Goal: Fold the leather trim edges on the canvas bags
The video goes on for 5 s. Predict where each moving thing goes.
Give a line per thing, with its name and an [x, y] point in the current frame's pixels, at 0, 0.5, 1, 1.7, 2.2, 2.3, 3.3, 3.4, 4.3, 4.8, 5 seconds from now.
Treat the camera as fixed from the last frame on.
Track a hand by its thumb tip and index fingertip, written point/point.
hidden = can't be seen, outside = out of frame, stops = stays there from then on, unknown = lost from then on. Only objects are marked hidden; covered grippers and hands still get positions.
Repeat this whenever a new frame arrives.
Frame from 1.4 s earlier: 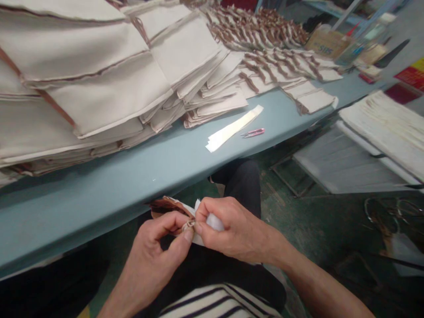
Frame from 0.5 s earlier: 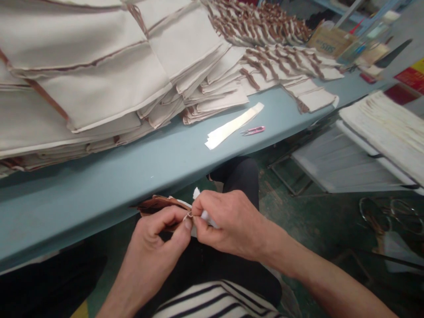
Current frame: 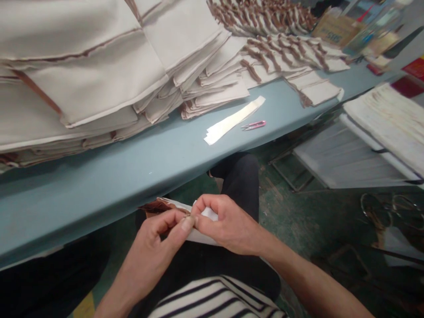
cream canvas bag with brown leather trim: [185, 217] [192, 230] [193, 231] [196, 226] [190, 221] [190, 222] [195, 223] [195, 226] [178, 221] [175, 223] [173, 228]
white strip: [209, 213] [208, 210] [208, 209] [207, 200] [211, 198] [212, 204] [208, 209] [215, 206] [213, 220] [201, 224] [199, 229]
left hand: [191, 219]/[185, 241] [191, 219]/[186, 241] [191, 216]/[192, 234] [195, 216]/[193, 231] [192, 214]/[190, 231] [194, 214]/[189, 232] [199, 219]/[194, 234] [200, 222]/[194, 235] [186, 220]/[190, 239] [178, 217]/[183, 228] [176, 215]/[185, 228]
right hand: [188, 221]/[195, 225] [192, 218]/[196, 223] [196, 217]/[195, 218] [196, 211]/[197, 219] [194, 209]/[197, 213] [197, 212]/[200, 218] [205, 212]/[208, 218] [207, 217]/[210, 222] [194, 232]/[201, 231] [190, 233]/[191, 229] [193, 238]/[191, 237]

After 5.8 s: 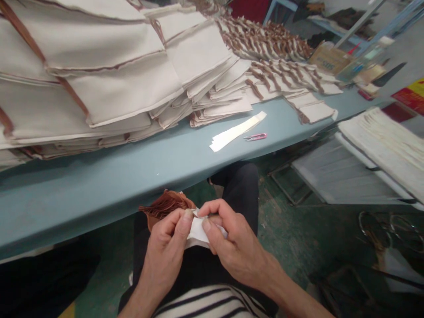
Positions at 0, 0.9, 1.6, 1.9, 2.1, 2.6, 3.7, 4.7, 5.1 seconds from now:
cream canvas bag with brown leather trim: [184, 219] [184, 224] [184, 223] [185, 223] [185, 222] [185, 219] [192, 231] [200, 242] [192, 233]
white strip: [215, 228] [216, 224] [213, 223] [213, 222] [211, 222] [211, 224] [215, 250] [220, 265] [200, 268]
left hand: [197, 211]/[194, 235] [188, 215]/[197, 229] [186, 215]/[195, 228] [185, 214]/[195, 229] [187, 217]/[195, 229] [190, 220]/[192, 230] [197, 228]/[199, 232] unknown
right hand: [202, 224]/[194, 218] [197, 219]/[203, 229] [195, 214]/[201, 226] [195, 212]/[200, 225] [195, 211]/[199, 224] [195, 213]/[199, 226] [184, 224]/[202, 224] [189, 211]/[175, 209] [185, 237]/[211, 223]

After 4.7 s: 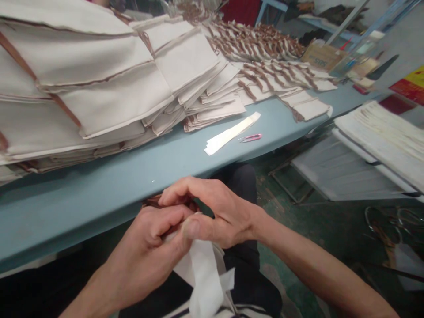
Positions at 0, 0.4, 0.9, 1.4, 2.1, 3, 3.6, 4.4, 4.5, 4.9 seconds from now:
cream canvas bag with brown leather trim: [186, 250] [185, 240] [186, 239] [187, 242] [194, 247] [201, 243] [198, 241] [193, 236] [188, 226] [175, 219]
white strip: [205, 273] [192, 275] [184, 271] [192, 272] [203, 284] [207, 276] [199, 276] [189, 261] [187, 248] [183, 228]
right hand: [174, 220]/[164, 218] [178, 244]/[204, 229] [195, 225]/[202, 227] [190, 233]/[195, 235] [206, 237]/[207, 246] [206, 228]/[211, 239] [201, 226]/[209, 233] [183, 196]/[189, 210] [192, 201]/[196, 217] [177, 250]/[187, 247]

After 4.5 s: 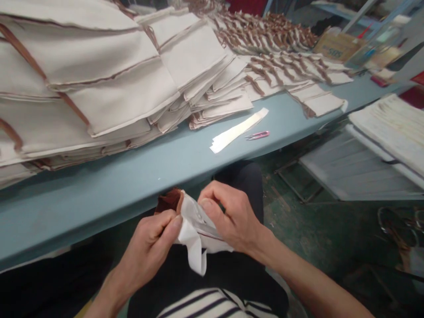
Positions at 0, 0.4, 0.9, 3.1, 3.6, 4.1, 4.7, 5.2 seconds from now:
cream canvas bag with brown leather trim: [194, 225] [181, 217] [179, 217] [214, 263] [220, 252] [230, 180] [201, 207] [186, 228]
white strip: [193, 246] [189, 226] [185, 229] hidden hidden hidden hidden hidden
left hand: [184, 220]/[167, 244] [172, 203]/[169, 227] [167, 201]/[162, 228] unknown
right hand: [198, 200]/[202, 216] [183, 247]/[192, 245] [193, 234]/[191, 238] [176, 206]/[174, 222] [207, 193]/[211, 203] [282, 134]/[284, 163] [205, 215]/[216, 212] [193, 236]/[206, 232]

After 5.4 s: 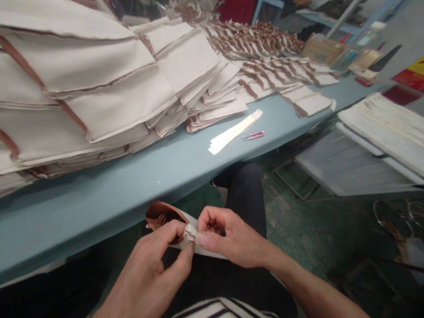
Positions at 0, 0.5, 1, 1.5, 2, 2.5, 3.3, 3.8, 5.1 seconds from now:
cream canvas bag with brown leather trim: [187, 232] [192, 245] [199, 247] [198, 238] [196, 233] [196, 229] [198, 228] stops
left hand: [189, 241]/[190, 256] [188, 245]/[191, 263] [200, 248]/[197, 263] [204, 247]/[203, 257] [199, 236]/[202, 248] [200, 230]/[205, 242] [207, 237]/[215, 242] [206, 235]/[216, 242] [203, 231]/[214, 244]
right hand: [187, 251]/[203, 240] [190, 269]/[204, 252] [203, 262]/[212, 248] [195, 271]/[217, 248] [199, 236]/[211, 240] [209, 231]/[212, 240] [211, 234]/[217, 241] [208, 230]/[214, 237] [212, 232]/[217, 238]

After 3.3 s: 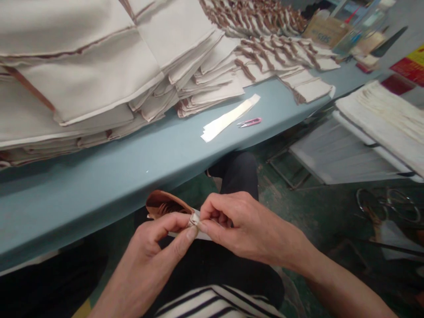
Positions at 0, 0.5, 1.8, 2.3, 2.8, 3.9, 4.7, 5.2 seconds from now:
cream canvas bag with brown leather trim: [187, 217] [190, 218] [190, 215] [190, 216] [194, 220] [197, 223] [197, 209] [197, 212]
left hand: [197, 226]/[206, 231] [195, 224]/[207, 231] [192, 220]/[204, 233] [192, 221]/[207, 229] [194, 217]/[202, 233] [200, 214]/[207, 224] [201, 217]/[208, 227] [203, 217]/[210, 229]
right hand: [201, 223]/[207, 230] [198, 220]/[205, 226] [203, 221]/[207, 227] [197, 219]/[201, 227] [201, 222]/[202, 222] [200, 213]/[201, 216] [208, 211]/[216, 220] [209, 217]/[214, 222]

